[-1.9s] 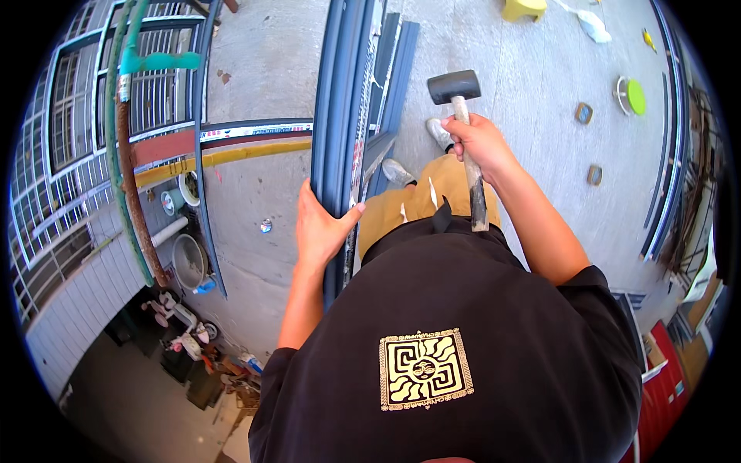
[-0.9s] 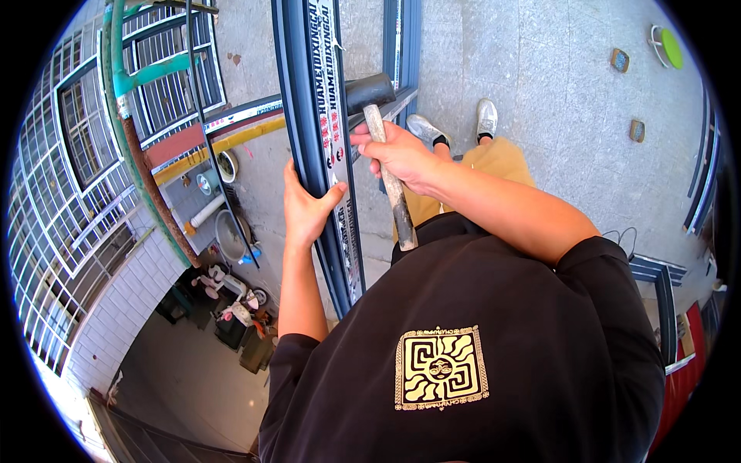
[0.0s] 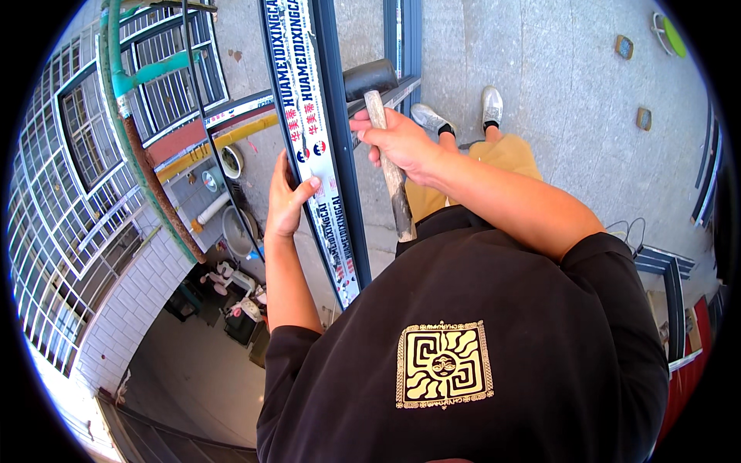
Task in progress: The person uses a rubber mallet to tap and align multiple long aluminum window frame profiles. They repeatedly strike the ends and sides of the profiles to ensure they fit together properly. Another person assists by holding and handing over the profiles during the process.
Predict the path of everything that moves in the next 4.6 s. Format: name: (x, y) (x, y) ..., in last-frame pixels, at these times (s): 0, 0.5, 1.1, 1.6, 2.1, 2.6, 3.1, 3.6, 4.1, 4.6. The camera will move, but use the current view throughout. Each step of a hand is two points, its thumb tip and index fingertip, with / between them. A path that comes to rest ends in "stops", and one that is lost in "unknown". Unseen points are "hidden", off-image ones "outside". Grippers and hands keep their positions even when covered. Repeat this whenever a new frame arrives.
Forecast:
black rubber mallet with wooden handle: (375, 106) (367, 108) (370, 108) (376, 102) (351, 99) (321, 136) (306, 141) (328, 98) (530, 97) (576, 163)
blue-gray aluminum window frame with long grooved profile: (313, 133) (312, 138) (318, 141) (327, 147) (339, 139) (344, 145) (343, 142) (336, 136) (325, 132) (315, 129)
left hand: (318, 177)/(301, 141) (338, 167)/(298, 143) (298, 153)/(300, 140) (291, 143)/(327, 146) (298, 136)/(324, 142) (295, 136)/(324, 139) (300, 136)/(321, 141) (296, 138)/(321, 146) (289, 141)/(310, 156) (303, 135)/(288, 129)
right hand: (361, 131)/(357, 118) (352, 130)/(348, 120) (353, 129)/(352, 121) (360, 124)/(362, 115) (348, 121)/(344, 98) (346, 140)/(348, 120) (334, 143)/(339, 123) (340, 115)/(353, 96) (527, 113)/(534, 115) (567, 164)/(570, 178)

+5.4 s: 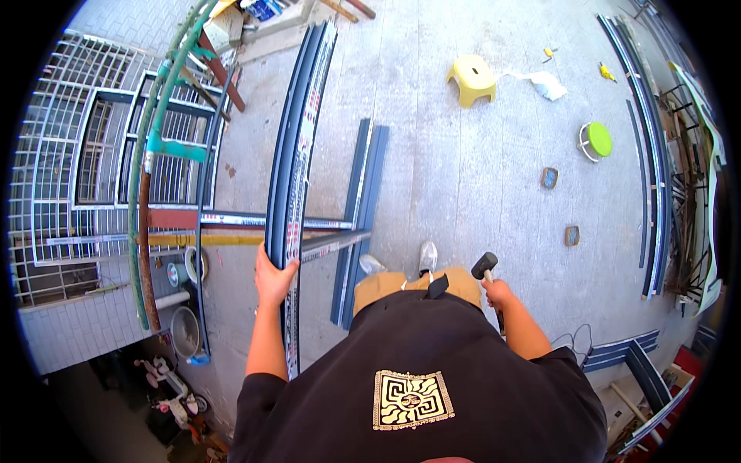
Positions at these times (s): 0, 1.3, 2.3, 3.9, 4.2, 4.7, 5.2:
black rubber mallet with wooden handle: (487, 274) (489, 280) (486, 245) (268, 207) (260, 218) (255, 223) (253, 221)
blue-gray aluminum window frame with long grooved profile: (285, 214) (290, 209) (301, 233) (293, 295) (287, 294) (281, 295) (279, 298)
left hand: (295, 260)/(266, 239) (287, 257)/(271, 244) (276, 250)/(289, 250) (304, 297)/(313, 310) (277, 289)/(296, 293) (280, 278)/(297, 290) (280, 278)/(295, 294)
right hand: (481, 277)/(484, 287) (480, 282)/(483, 291) (477, 250)/(482, 257) (277, 212)/(278, 210) (269, 220)/(271, 220) (277, 219)/(274, 223) (275, 219)/(271, 222)

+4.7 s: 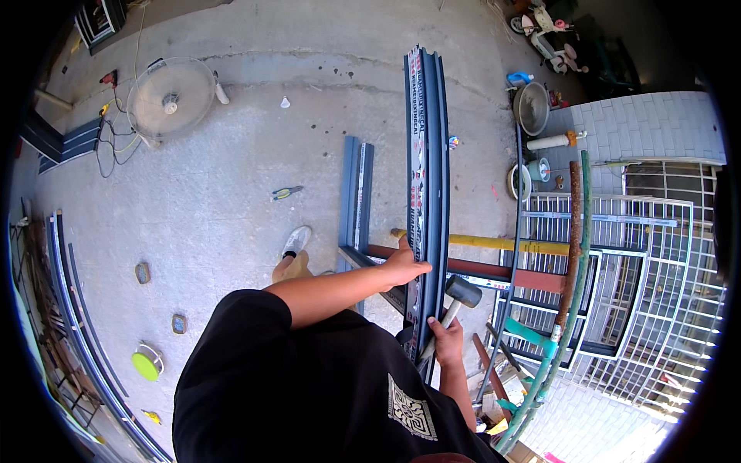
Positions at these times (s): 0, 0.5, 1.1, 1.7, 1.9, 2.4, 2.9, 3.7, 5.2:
black rubber mallet with wooden handle: (454, 309) (456, 312) (456, 315) (458, 312) (458, 313) (459, 313) (456, 313) (457, 317) (466, 285)
blue-gray aluminum window frame with long grooved profile: (430, 231) (432, 230) (434, 233) (436, 229) (437, 230) (438, 228) (438, 232) (435, 229) (425, 211)
left hand: (430, 265)/(412, 238) (430, 265)/(414, 233) (435, 270)/(416, 243) (436, 266)/(419, 251) (436, 267)/(419, 253) (437, 264)/(420, 255) (438, 266)/(422, 253) (438, 167)/(427, 175) (428, 181)/(419, 189)
right hand: (432, 316)/(435, 306) (433, 317)/(438, 308) (435, 321)/(439, 312) (436, 318)/(441, 310) (435, 318)/(440, 311) (437, 317)/(443, 309) (437, 319)/(438, 314) (436, 324)/(438, 317) (450, 289)/(448, 291)

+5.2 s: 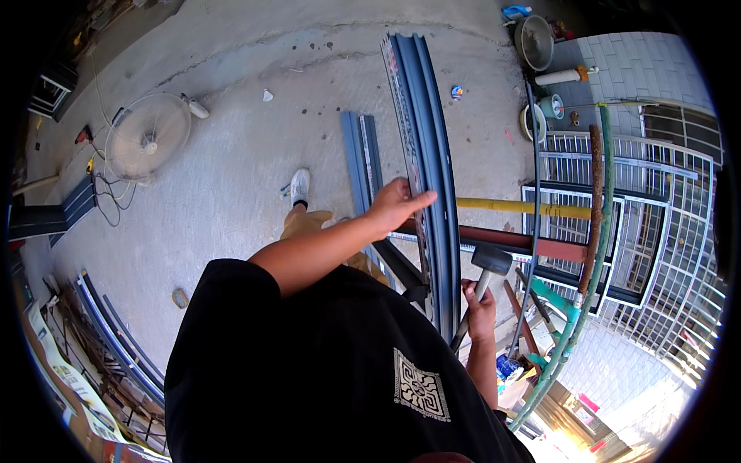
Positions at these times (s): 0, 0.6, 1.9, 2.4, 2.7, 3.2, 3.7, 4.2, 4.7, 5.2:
black rubber mallet with wooden handle: (484, 280) (466, 160) (452, 93) (453, 104) (452, 105) (458, 102) (460, 92) (459, 93) stops
blue-gray aluminum window frame with long grooved profile: (435, 214) (432, 186) (408, 105) (402, 111) (401, 112) (402, 114) (409, 110) (414, 110) (417, 107) (406, 86)
left hand: (433, 192)/(426, 194) (437, 216)/(427, 195) (412, 115)/(411, 109) (407, 123)/(406, 125) (405, 124)/(405, 124) (404, 128)/(405, 124) (408, 122)/(410, 122) (412, 122)/(412, 121) (411, 110)/(412, 109) (385, 62)/(411, 63)
right hand: (468, 286)/(467, 286) (446, 172)/(454, 172) (428, 98)/(442, 105) (428, 105)/(440, 112) (425, 107)/(437, 112) (425, 109)/(440, 109) (428, 100)/(444, 103) (433, 98)/(443, 103) (437, 103)/(446, 106) (433, 104)/(441, 99)

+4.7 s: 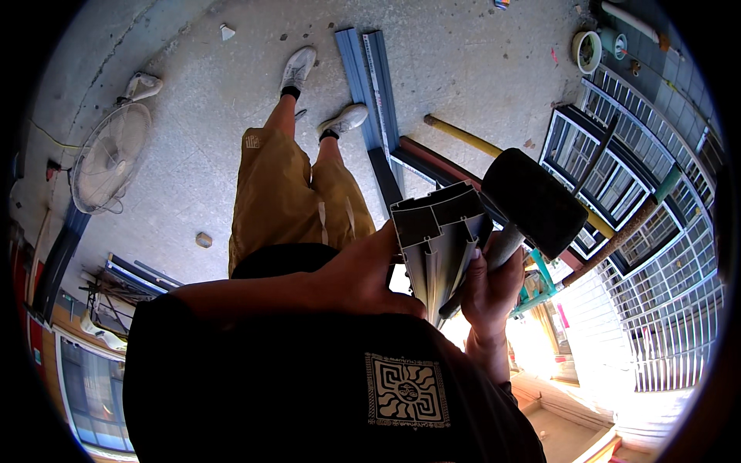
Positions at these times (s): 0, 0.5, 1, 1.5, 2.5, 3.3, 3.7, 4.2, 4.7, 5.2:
blue-gray aluminum window frame with long grooved profile: (440, 252) (430, 251) (432, 253) (432, 249) (433, 251) (424, 253) stops
left hand: (422, 315)/(434, 242) (393, 312)/(454, 168) (398, 301)/(451, 177) (397, 305)/(451, 178) (402, 315)/(446, 182) (390, 319)/(436, 192) (394, 318)/(436, 189) (392, 321)/(441, 185) (392, 320)/(442, 186) (390, 317)/(440, 192)
right hand: (471, 246)/(483, 236) (464, 248)/(483, 218) (467, 247)/(481, 242) (465, 249)/(481, 221) (466, 252)/(479, 247) (459, 254)/(473, 253) (460, 251)/(474, 250) (457, 251)/(474, 250) (463, 252)/(477, 247) (458, 253)/(476, 254)

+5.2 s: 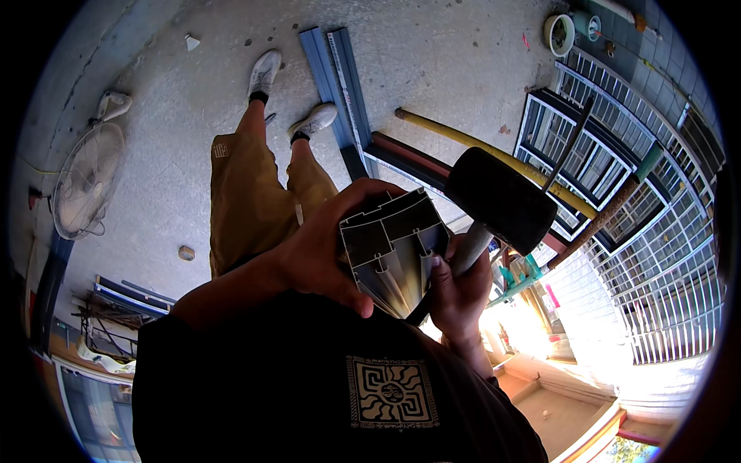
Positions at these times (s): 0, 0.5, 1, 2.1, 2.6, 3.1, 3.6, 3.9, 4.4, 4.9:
black rubber mallet with wooden handle: (477, 237) (476, 237) (477, 235) (475, 228) (469, 219) (461, 214) (458, 211) (462, 206) (454, 205) (457, 205)
blue-gray aluminum window frame with long grooved profile: (395, 255) (394, 251) (395, 252) (394, 250) (393, 247) (386, 252) (382, 250) (389, 245) (375, 236) (369, 236)
left hand: (362, 325)/(405, 192) (361, 325)/(403, 188) (360, 325)/(403, 187) (358, 318)/(400, 176) (352, 303)/(394, 169) (353, 288)/(389, 171) (349, 292)/(387, 171) (368, 295)/(376, 171) (382, 241)/(371, 206) (377, 244)/(360, 209)
right hand: (429, 252)/(449, 251) (430, 250)/(447, 246) (429, 250)/(446, 237) (427, 245)/(448, 242) (423, 238)/(441, 233) (418, 234)/(435, 230) (414, 232)/(432, 228) (418, 228)/(436, 217) (406, 233)/(424, 217) (407, 238)/(431, 228)

